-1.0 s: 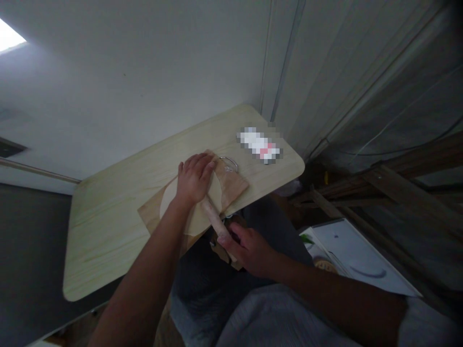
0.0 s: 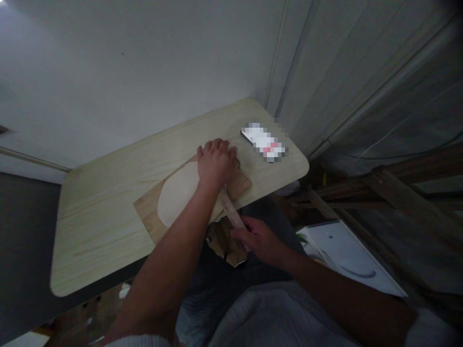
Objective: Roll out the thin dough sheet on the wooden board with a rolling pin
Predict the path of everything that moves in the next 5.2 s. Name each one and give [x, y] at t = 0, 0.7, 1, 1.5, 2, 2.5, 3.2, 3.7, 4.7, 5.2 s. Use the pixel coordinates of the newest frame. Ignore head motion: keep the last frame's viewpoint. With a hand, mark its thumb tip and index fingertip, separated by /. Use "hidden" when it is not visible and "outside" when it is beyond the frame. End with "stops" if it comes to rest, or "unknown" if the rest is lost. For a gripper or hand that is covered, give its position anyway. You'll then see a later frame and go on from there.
wooden rolling pin: [227, 204] [216, 210] [221, 207] [219, 195] [202, 176] [197, 187] [209, 187] [209, 184] [199, 196] [203, 191]
wooden cutting board with metal handle: [192, 196] [192, 196] [192, 196] [192, 196] [187, 202] [185, 210] stops
thin round dough sheet: [190, 196] [190, 196] [190, 196] [190, 196] [183, 198] [181, 207] stops
left hand: [234, 149]/[231, 146] [211, 176]/[214, 162] [221, 173]/[226, 161] [200, 168]/[200, 155] [171, 224]/[157, 210] [169, 238]/[164, 224] [187, 171]/[185, 161] [190, 161]/[189, 152] [182, 168]/[183, 158] [189, 157]/[189, 150]
right hand: [231, 232]/[231, 235] [220, 238]/[225, 241] [229, 235]/[232, 232] [238, 222]/[240, 223] [219, 192]/[221, 193] [217, 209]/[219, 210] [234, 189]/[236, 178] [226, 186]/[239, 183] [214, 202]/[229, 204] [220, 195]/[230, 199]

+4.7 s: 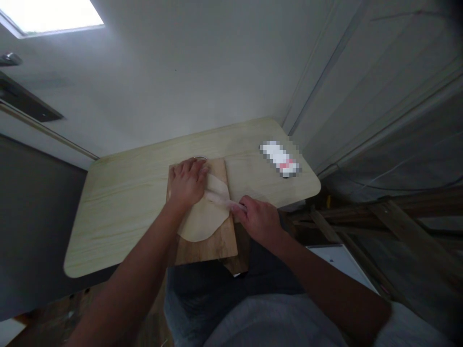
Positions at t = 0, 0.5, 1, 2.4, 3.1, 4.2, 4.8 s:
wooden rolling pin: [217, 199] [221, 194] [223, 193] [223, 194] [227, 188] [223, 195] [224, 196]
left hand: [206, 171]/[206, 162] [213, 161]/[212, 155] [217, 158]/[216, 154] [212, 156]/[211, 157] [215, 149]/[212, 152] [206, 167]/[203, 157] [206, 168]/[205, 161]
right hand: [231, 207]/[243, 211] [238, 200]/[244, 206] [241, 199]/[245, 202] [237, 209]/[244, 205] [241, 198]/[247, 202] [243, 199]/[250, 203] [240, 208]/[249, 205]

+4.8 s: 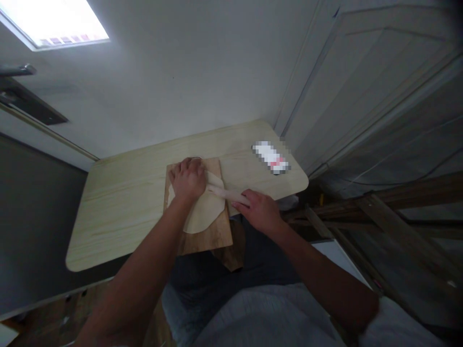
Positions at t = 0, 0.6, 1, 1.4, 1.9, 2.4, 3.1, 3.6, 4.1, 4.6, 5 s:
wooden rolling pin: [219, 192] [224, 177] [223, 186] [227, 183] [226, 192] [224, 202] [229, 195] [229, 192] [215, 215] [222, 204] [219, 209]
left hand: [202, 166]/[202, 160] [208, 153]/[205, 151] [194, 173]/[192, 166] [204, 207]/[198, 188] [186, 203]/[189, 195] [205, 182]/[205, 172] [214, 169]/[213, 162] [218, 163]/[216, 157] [191, 183]/[191, 177] [207, 168]/[205, 161] [203, 174]/[203, 166]
right hand: [235, 203]/[243, 200] [239, 176]/[248, 180] [238, 195]/[249, 196] [242, 194]/[253, 201] [242, 204]/[251, 207] [240, 211]/[249, 211] [246, 201]/[257, 207] [247, 198]/[258, 206] [235, 225]/[243, 235] [240, 212]/[248, 225] [236, 222]/[247, 232]

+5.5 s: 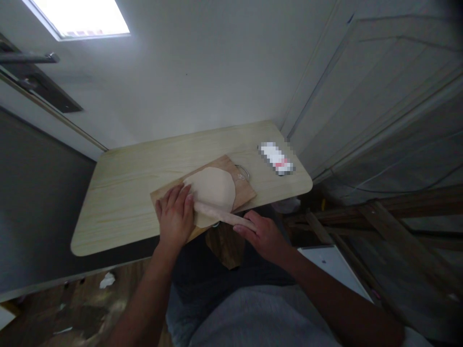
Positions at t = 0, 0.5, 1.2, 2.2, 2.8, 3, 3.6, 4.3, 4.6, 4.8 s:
wooden rolling pin: [218, 213] [219, 215] [219, 223] [228, 219] [229, 213] [233, 211] [232, 207] [231, 215] [232, 216] [233, 210]
left hand: [191, 199]/[190, 187] [201, 198]/[195, 182] [202, 204]/[199, 188] [229, 183]/[228, 173] [212, 202]/[209, 191] [211, 203]/[209, 192] [218, 186]/[214, 174] [218, 198]/[213, 184] [219, 196]/[214, 183] [222, 188]/[217, 175]
right hand: [236, 228]/[243, 229] [238, 230]/[243, 232] [234, 240]/[240, 242] [239, 242]/[244, 248] [250, 228]/[254, 221] [258, 217]/[256, 212] [254, 213]/[257, 202] [254, 222]/[255, 214] [256, 224]/[255, 212] [257, 219]/[256, 208]

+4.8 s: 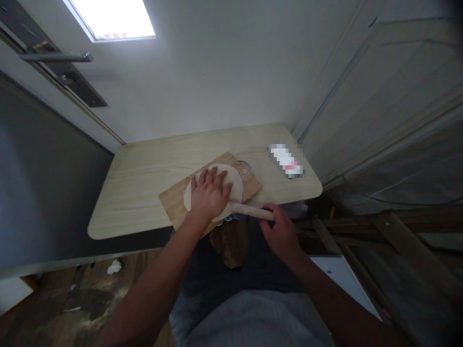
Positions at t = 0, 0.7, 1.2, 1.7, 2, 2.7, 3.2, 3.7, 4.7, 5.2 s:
wooden rolling pin: [239, 208] [242, 207] [243, 204] [244, 200] [241, 204] [239, 201] [240, 201] [245, 196] [241, 198] [241, 197]
left hand: [230, 185]/[227, 173] [232, 182]/[228, 170] [235, 176]/[231, 166] [237, 165]/[232, 158] [233, 171]/[228, 165] [223, 173]/[222, 168] [227, 171]/[224, 164] [233, 162]/[231, 155] [229, 170]/[228, 163] [229, 168]/[228, 161]
right hand: [263, 218]/[263, 208] [262, 217]/[262, 213] [262, 215]/[263, 210] [262, 212]/[263, 209] [257, 216]/[261, 215] [255, 215]/[258, 216] [254, 214]/[258, 216] [259, 203]/[263, 207] [254, 211]/[261, 213] [255, 210]/[261, 209]

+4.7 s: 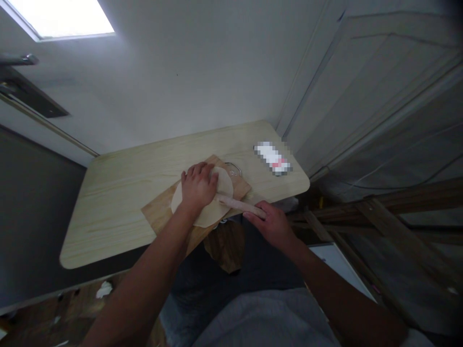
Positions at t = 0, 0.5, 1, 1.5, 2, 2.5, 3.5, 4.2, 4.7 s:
wooden rolling pin: [231, 202] [231, 201] [234, 197] [235, 194] [236, 189] [238, 186] [238, 185] [241, 182] [242, 179]
left hand: [216, 174]/[214, 167] [216, 172]/[214, 165] [219, 165]/[217, 159] [222, 161]/[217, 157] [225, 153]/[218, 155] [228, 148]/[221, 151] [223, 165]/[221, 158] [228, 159]/[227, 154] [230, 155]/[229, 150]
right hand: [245, 214]/[253, 215] [246, 213]/[253, 211] [250, 204]/[255, 205] [251, 198]/[257, 201] [254, 189]/[259, 193] [256, 184]/[260, 192] [254, 193]/[260, 194] [257, 190]/[261, 188] [258, 187]/[262, 188]

